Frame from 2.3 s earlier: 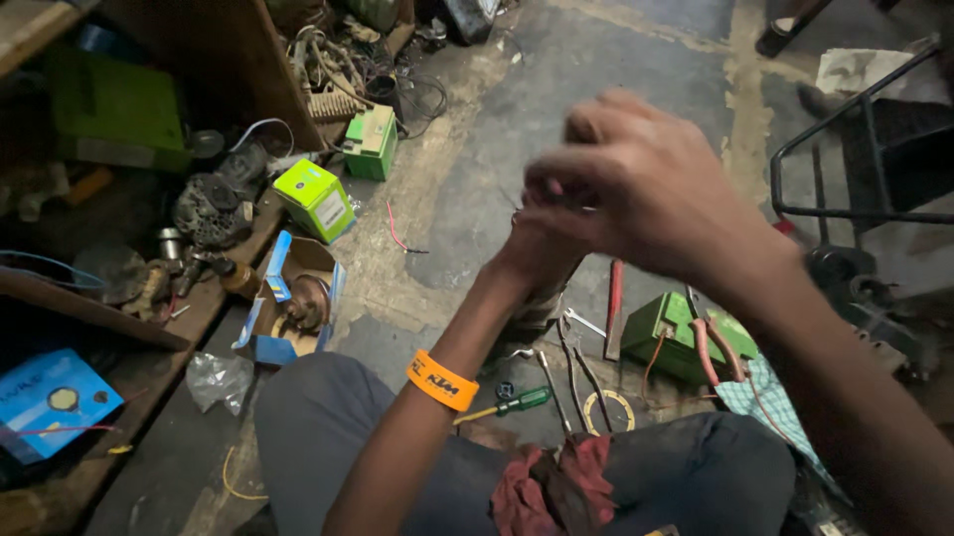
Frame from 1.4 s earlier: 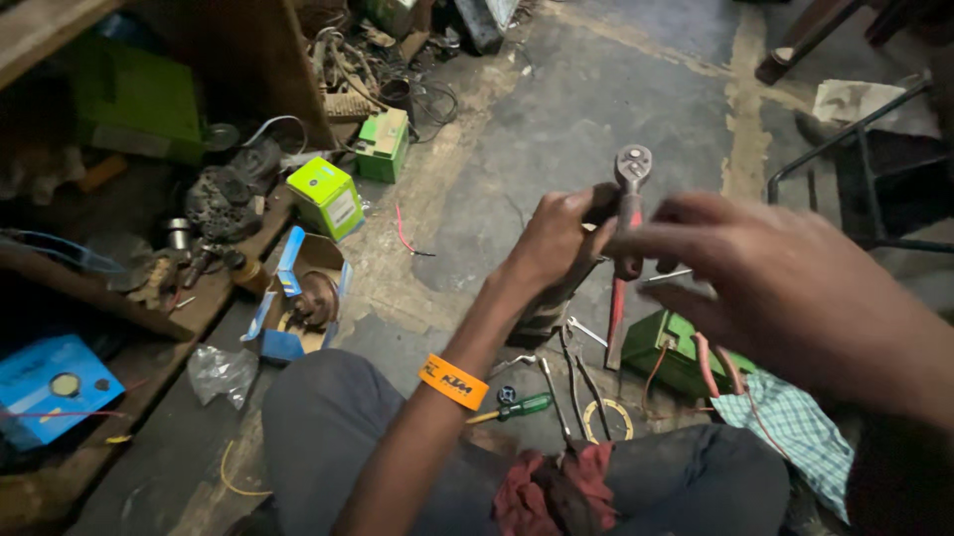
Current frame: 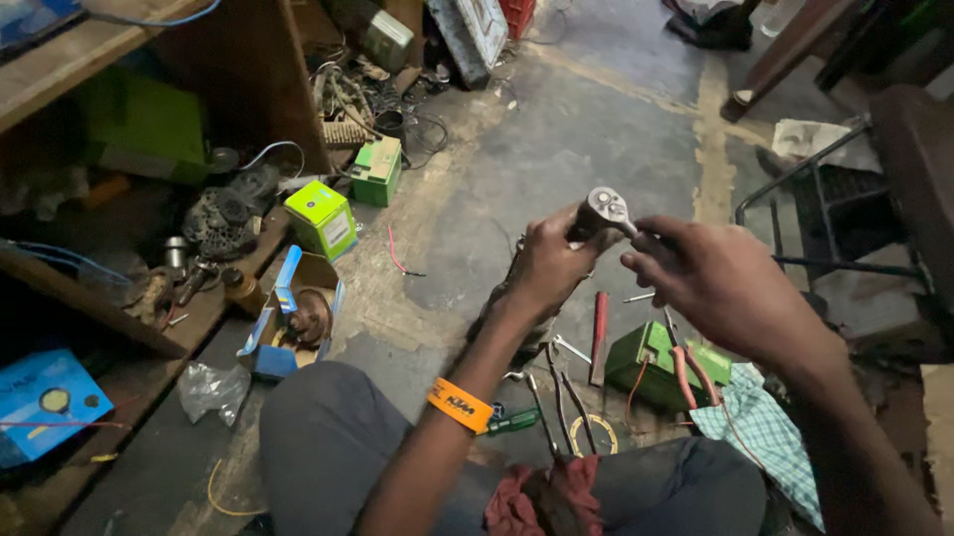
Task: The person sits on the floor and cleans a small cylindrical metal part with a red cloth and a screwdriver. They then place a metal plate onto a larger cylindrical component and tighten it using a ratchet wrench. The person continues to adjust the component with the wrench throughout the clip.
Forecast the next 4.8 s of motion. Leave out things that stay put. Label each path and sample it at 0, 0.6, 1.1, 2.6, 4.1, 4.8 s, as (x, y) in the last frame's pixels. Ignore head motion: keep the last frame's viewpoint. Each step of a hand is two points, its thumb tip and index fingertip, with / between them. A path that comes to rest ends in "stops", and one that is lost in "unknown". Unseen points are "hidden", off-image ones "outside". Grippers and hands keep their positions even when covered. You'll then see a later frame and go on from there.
ratchet wrench with socket extension: (632, 231) (656, 240) (665, 173) (670, 177) (625, 233) (621, 230)
left hand: (617, 235)/(612, 213) (614, 234)/(624, 219) (629, 221)/(634, 214) (558, 234)/(551, 214) (586, 287)/(554, 222) (580, 280)/(550, 218)
right hand: (629, 262)/(639, 240) (651, 263)/(668, 177) (690, 184)/(681, 144) (659, 184)/(665, 186) (646, 221)/(640, 222) (647, 218)/(626, 220)

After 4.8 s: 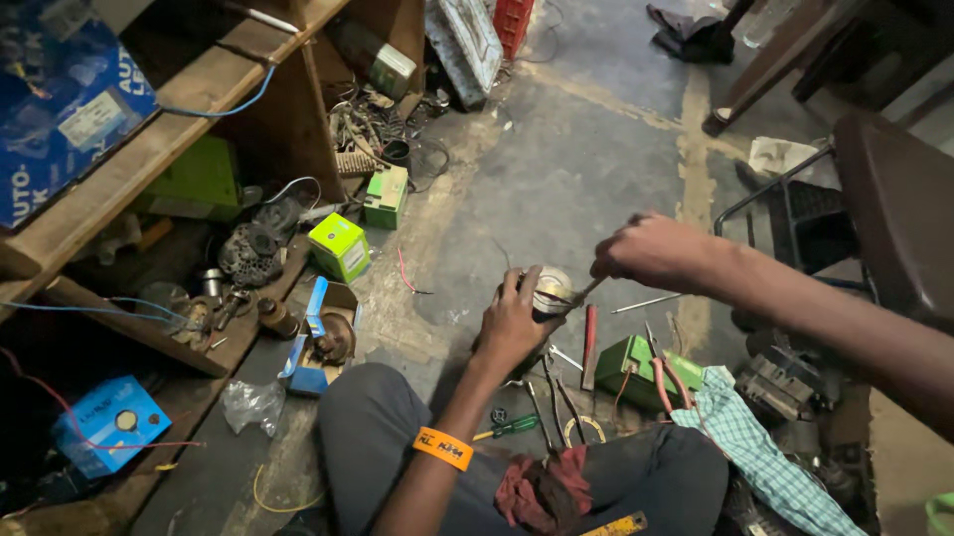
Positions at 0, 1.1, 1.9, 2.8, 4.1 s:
ratchet wrench with socket extension: (593, 284) (619, 299) (636, 272) (636, 269) (619, 276)
left hand: (562, 320)/(537, 267) (599, 284)/(592, 277) (588, 283)/(599, 275) (593, 276)/(599, 271) (589, 271)/(596, 265)
right hand: (614, 276)/(598, 276) (631, 346)/(633, 319) (663, 286)/(657, 264) (657, 285)/(662, 278) (642, 308)/(655, 291)

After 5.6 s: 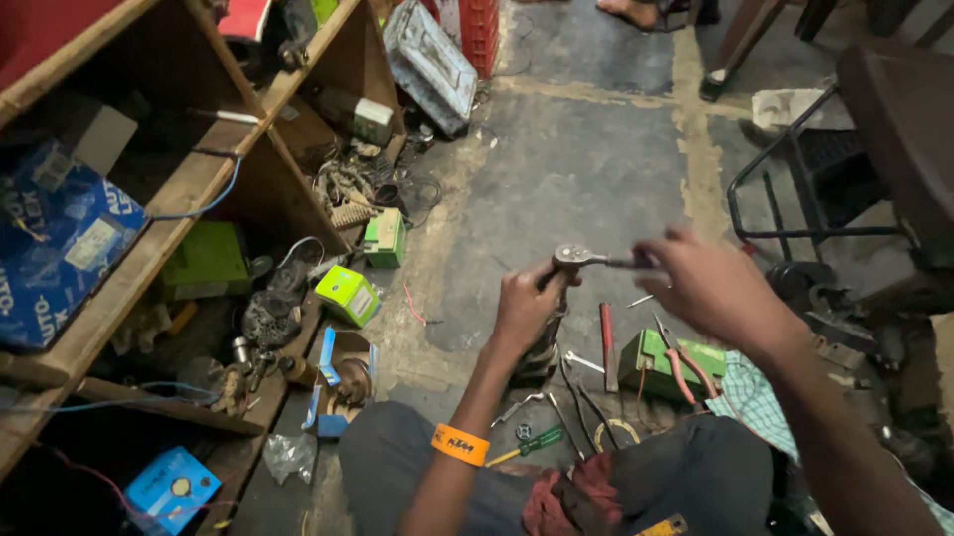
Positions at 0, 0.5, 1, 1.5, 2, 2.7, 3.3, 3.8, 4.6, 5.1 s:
ratchet wrench with socket extension: (604, 261) (602, 258) (601, 255) (605, 251) (609, 247) (565, 252) (585, 284) (599, 283) (571, 244) (579, 275)
left hand: (568, 270)/(573, 263) (572, 281)/(573, 270) (567, 271)/(570, 266) (574, 278)/(569, 271) (567, 272)/(571, 269) (564, 278)/(565, 270) (561, 281)/(565, 271) (573, 289)/(574, 272) (571, 294)/(565, 282) (567, 297)/(563, 288)
right hand: (635, 288)/(633, 252) (500, 233)/(484, 222) (636, 266)/(652, 268) (494, 259)/(487, 244) (628, 245)/(640, 243) (533, 210)/(519, 206) (590, 323)/(604, 287) (605, 308)/(601, 280) (608, 241)/(565, 230) (590, 317)/(589, 267)

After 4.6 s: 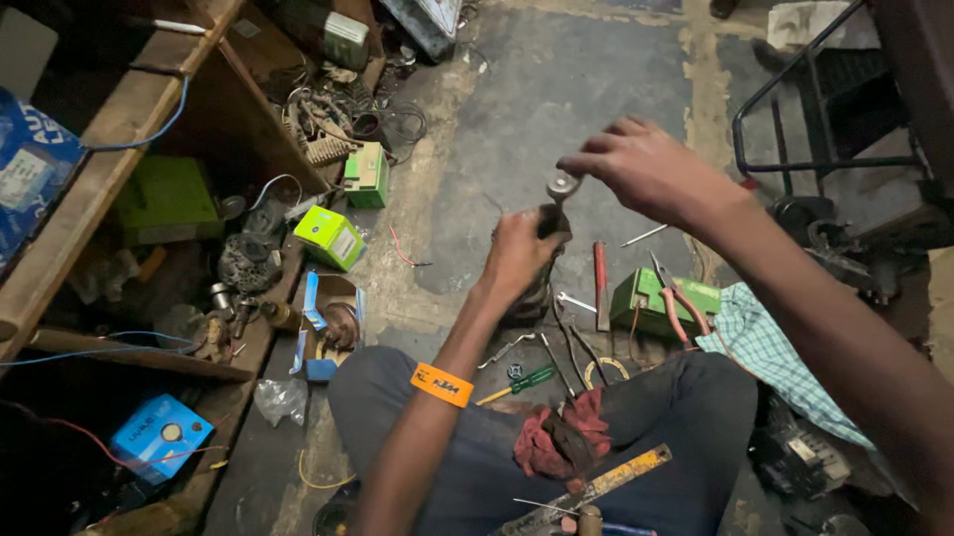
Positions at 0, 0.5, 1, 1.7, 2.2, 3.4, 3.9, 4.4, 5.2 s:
ratchet wrench with socket extension: (568, 180) (576, 214) (581, 214) (581, 199) (575, 202) (585, 229) (607, 220) (623, 196) (593, 215)
left hand: (566, 235)/(560, 222) (561, 238)/(558, 229) (565, 244)/(561, 229) (563, 237)/(565, 227) (573, 238)/(565, 231) (559, 271)/(525, 206) (560, 262)/(526, 203) stops
right hand: (608, 175)/(562, 163) (585, 258)/(587, 204) (615, 218)/(580, 204) (619, 224)/(602, 167) (585, 220)/(568, 200) (614, 223)/(602, 222) (615, 222)/(623, 225) (640, 210)/(603, 206) (605, 218)/(606, 208)

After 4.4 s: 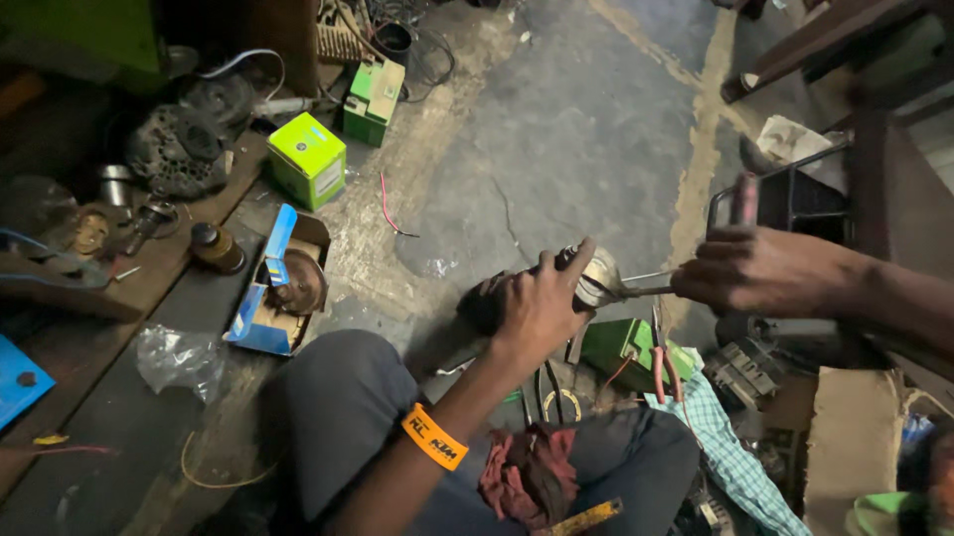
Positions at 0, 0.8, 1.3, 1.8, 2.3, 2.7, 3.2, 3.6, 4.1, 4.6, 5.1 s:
ratchet wrench with socket extension: (701, 275) (675, 287) (663, 280) (674, 281) (684, 279) (626, 230) (616, 230) (608, 189) (681, 185) (676, 178) (671, 171)
left hand: (592, 316)/(589, 236) (599, 311)/(593, 236) (597, 309)/(590, 236) (595, 311)/(593, 234) (600, 290)/(568, 215) (566, 254)/(576, 233) (575, 254)/(578, 238) (606, 219)/(601, 200) (608, 218)/(613, 202) (609, 225)/(620, 205) (596, 231)/(593, 207)
right hand: (713, 297)/(674, 276) (694, 297)/(687, 283) (710, 294)/(671, 270) (673, 288)/(691, 274) (693, 284)/(685, 268) (658, 243)/(638, 221) (651, 233)/(641, 219) (633, 207)/(623, 185) (707, 230)/(698, 185) (706, 191)/(702, 149) (705, 196)/(703, 156)

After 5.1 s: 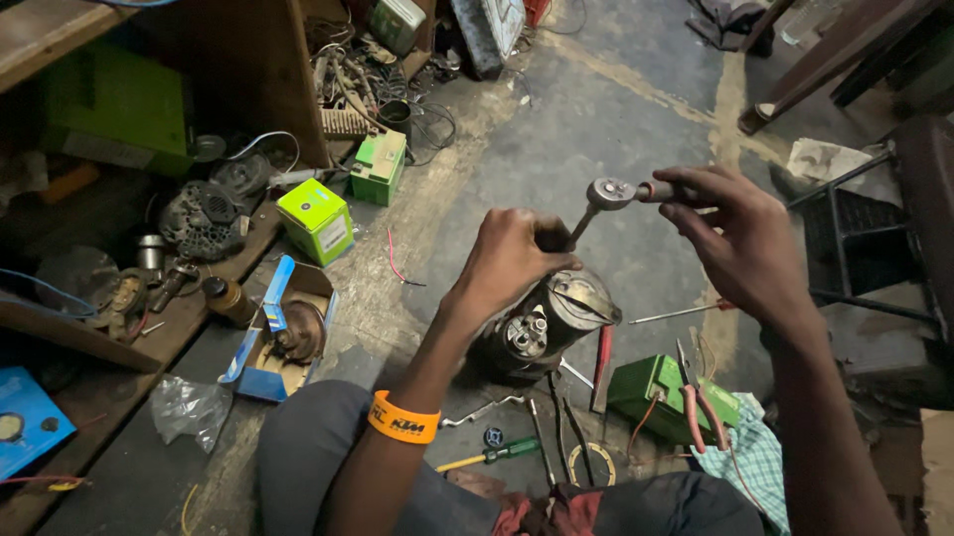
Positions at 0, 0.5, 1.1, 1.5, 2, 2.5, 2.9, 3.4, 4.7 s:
ratchet wrench with socket extension: (634, 194) (633, 207) (628, 225) (628, 217) (636, 219) stops
left hand: (574, 262)/(570, 240) (585, 246)/(581, 223) (587, 241)/(588, 224) (579, 232)/(593, 218) (579, 238)/(585, 218) (586, 235)/(587, 220) (590, 237)/(593, 219) (585, 247)/(602, 230) (581, 235)/(581, 220)
right hand: (668, 213)/(658, 175) (665, 228)/(659, 188) (668, 281)/(666, 230) (666, 266)/(669, 224) (675, 257)/(676, 219) (685, 249)/(684, 214) (684, 256)/(680, 222) (683, 237)/(676, 202) (674, 243)/(669, 210)

